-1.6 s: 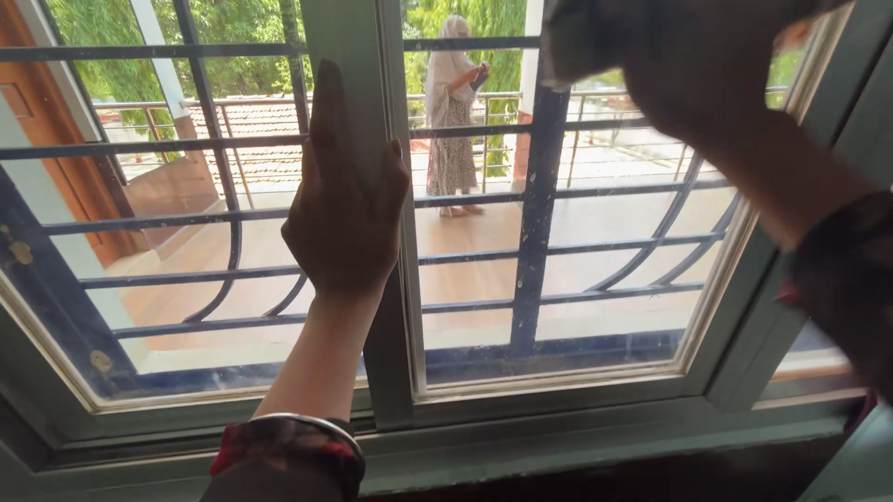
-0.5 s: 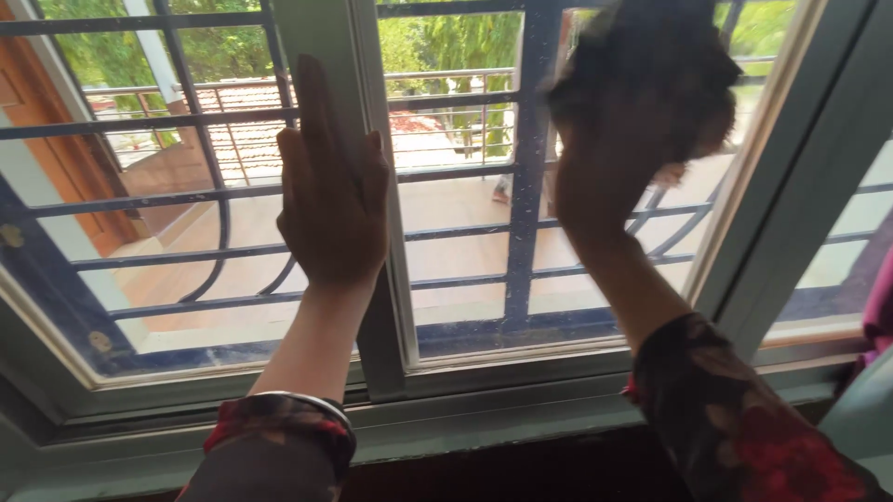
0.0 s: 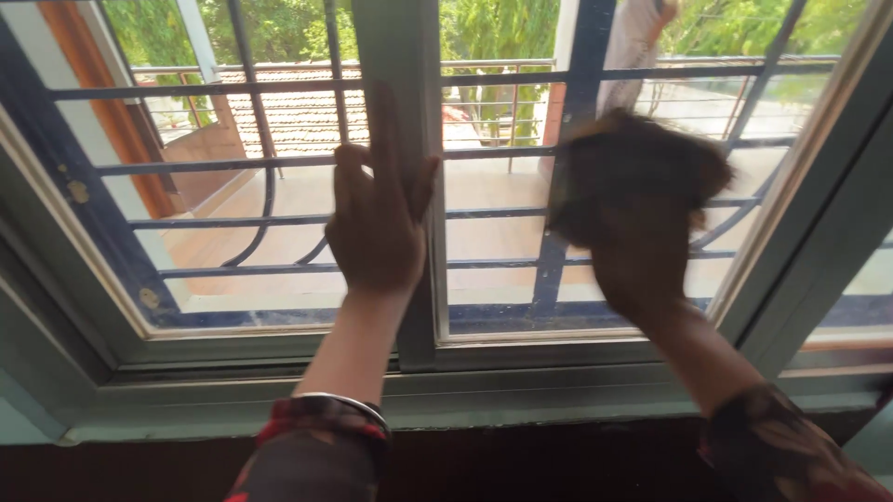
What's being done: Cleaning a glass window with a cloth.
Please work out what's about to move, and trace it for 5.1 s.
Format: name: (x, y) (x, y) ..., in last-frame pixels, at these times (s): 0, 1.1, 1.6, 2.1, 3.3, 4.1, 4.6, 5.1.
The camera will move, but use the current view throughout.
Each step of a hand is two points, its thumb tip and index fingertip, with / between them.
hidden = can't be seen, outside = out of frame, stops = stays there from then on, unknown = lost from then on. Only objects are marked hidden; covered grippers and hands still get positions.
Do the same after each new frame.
patterned cleaning cloth: (631, 174) (736, 245) (516, 278) (720, 231) (652, 22) outside outside (583, 107)
left hand: (441, 159)/(375, 98) (452, 244)/(402, 187) (446, 254)/(399, 191) (444, 254)/(396, 191) (691, 76)/(649, 30) outside outside (636, 129)/(624, 34)
right hand: (598, 225)/(596, 202) (689, 276)/(728, 243) (507, 312)/(480, 263) (669, 265)/(689, 259) (629, 123)/(634, 32) outside outside outside

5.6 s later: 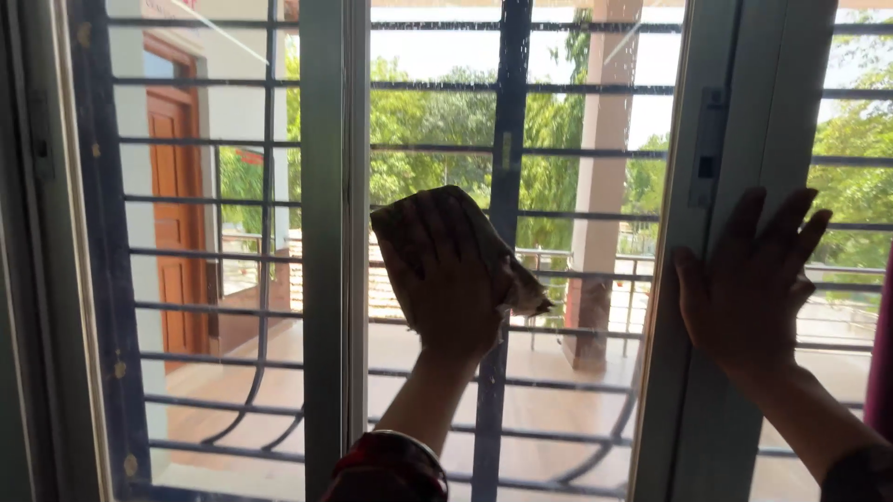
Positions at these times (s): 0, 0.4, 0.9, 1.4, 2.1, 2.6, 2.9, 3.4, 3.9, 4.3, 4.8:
patterned cleaning cloth: (446, 258) (480, 277) (506, 419) (478, 144) (507, 186) (491, 179) (492, 177) (488, 100) (467, 93) (485, 113) (457, 56)
left hand: (506, 254)/(451, 194) (532, 280)/(485, 223) (523, 386)/(522, 336) (519, 166)/(473, 98) (497, 149)/(500, 103) (436, 116)/(463, 111) (410, 110)/(444, 101) (438, 100)/(449, 41) (458, 117)/(444, 58) (357, 147)/(317, 91) (342, 154)/(300, 174)
right hand: (678, 258)/(756, 194) (693, 256)/(767, 197) (667, 309)/(718, 245) (525, 216)/(539, 171) (520, 124)/(535, 101) (524, 147)/(512, 125) (521, 141)/(511, 125) (545, 57)/(542, 48) (451, 130)/(475, 39) (469, 161)/(455, 84) (424, 62)/outside

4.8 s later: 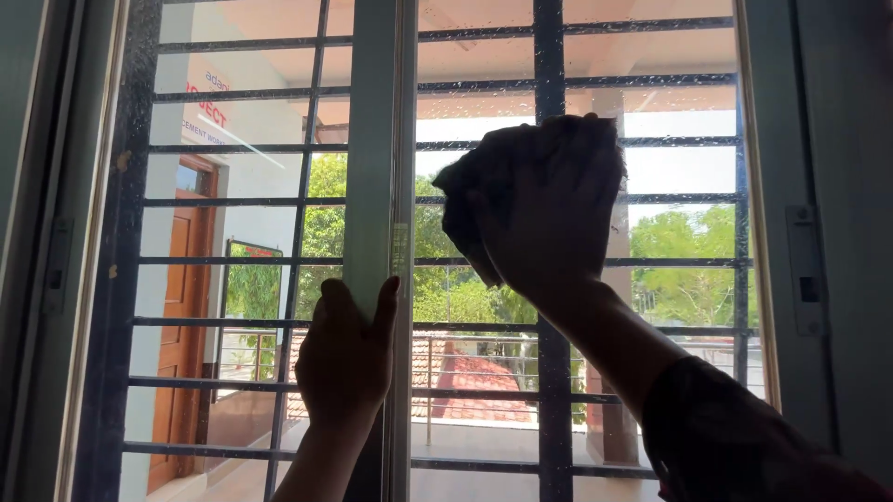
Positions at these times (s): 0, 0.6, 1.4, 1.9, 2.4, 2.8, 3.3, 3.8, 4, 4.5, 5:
patterned cleaning cloth: (519, 188) (514, 225) (457, 306) (443, 276) (475, 198) (427, 341) (535, 201) (602, 239) (716, 226) (465, 409) (565, 207)
left hand: (395, 284)/(347, 304) (392, 288)/(351, 312) (385, 289)/(344, 302) (381, 286)/(351, 305) (380, 287)/(357, 315) (377, 284)/(355, 311) (377, 279)/(361, 310) (381, 282)/(361, 314) (374, 284)/(353, 307) stops
right hand: (483, 193)/(545, 134) (499, 245)/(480, 225) (451, 338)/(426, 315) (408, 308)/(413, 284) (450, 207)/(445, 201) (413, 368)/(401, 349) (507, 203)/(507, 193) (591, 264)/(574, 232) (690, 228)/(693, 212) (474, 456)/(439, 421) (552, 231)/(541, 195)

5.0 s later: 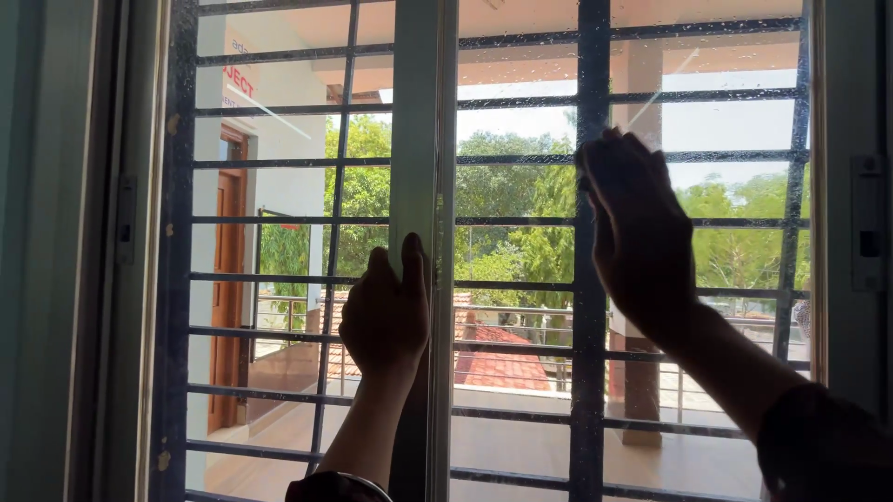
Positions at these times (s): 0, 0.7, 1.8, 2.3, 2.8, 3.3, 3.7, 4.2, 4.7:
patterned cleaning cloth: (607, 165) (562, 194) (546, 273) (522, 494) (560, 291) (625, 274) (668, 239) (590, 335) (644, 238)
left hand: (416, 246)/(394, 269) (418, 243)/(400, 272) (404, 243)/(397, 279) (406, 242)/(389, 265) (402, 244)/(392, 284) (400, 254)/(387, 288) stops
right hand: (593, 190)/(583, 152) (581, 233)/(536, 194) (530, 310)/(529, 263) outside (550, 318)/(528, 287) (628, 306)/(601, 274) (647, 266)/(647, 232) (600, 376)/(578, 346) (614, 271)/(637, 222)

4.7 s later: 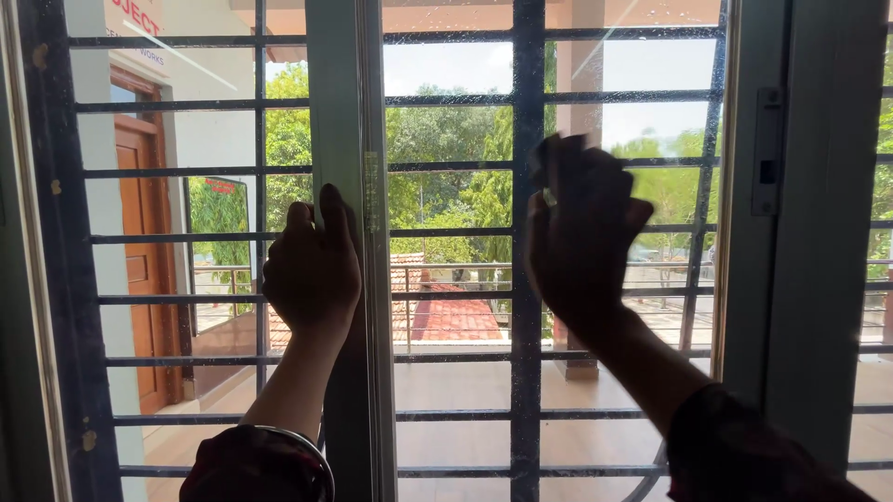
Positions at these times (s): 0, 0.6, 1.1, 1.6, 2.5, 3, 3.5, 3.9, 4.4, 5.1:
patterned cleaning cloth: (569, 167) (618, 178) (434, 313) (641, 255) (682, 236) (604, 449) (574, 348) (526, 428) (502, 450) (474, 298)
left hand: (329, 192)/(321, 225) (331, 196)/(318, 227) (326, 198)/(323, 233) (323, 199)/(312, 227) (326, 273)/(316, 282) (336, 412)/(312, 412) (373, 446)/(314, 413) (362, 454)/(315, 425) (356, 461)/(313, 435) (361, 469)/(313, 438)
right hand: (543, 202)/(563, 151) (619, 213)/(614, 173) (439, 325)/(445, 307) (635, 284)/(649, 233) (683, 271)/(661, 238) (625, 474)/(587, 454) (572, 372)/(564, 339) (554, 438)/(510, 431) (508, 470)/(485, 444) (461, 321)/(457, 294)

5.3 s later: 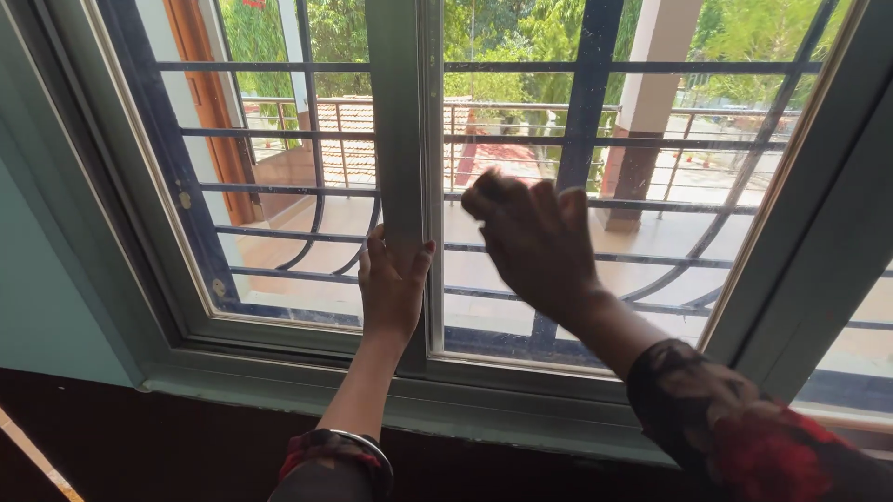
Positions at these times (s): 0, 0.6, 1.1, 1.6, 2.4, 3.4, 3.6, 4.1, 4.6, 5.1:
patterned cleaning cloth: (491, 198) (469, 251) (574, 297) (664, 271) (688, 298) (664, 232) (622, 234) (623, 224) (634, 186) (628, 178)
left hand: (432, 248)/(390, 223) (459, 281)/(447, 269) (548, 255)/(529, 265) (645, 213)/(583, 228) (653, 206)/(659, 197) (602, 166)/(586, 165) (564, 170)/(548, 169) (568, 173)/(554, 172) (576, 143)/(559, 138) (564, 155)/(550, 142)
right hand: (485, 229)/(469, 199) (474, 275)/(461, 243) (608, 282)/(625, 260) (722, 248)/(712, 241) (780, 222)/(742, 211) (761, 184)/(761, 172) (704, 194)/(693, 157) (705, 154)/(703, 147) (657, 130)/(672, 92) (632, 143)/(657, 91)

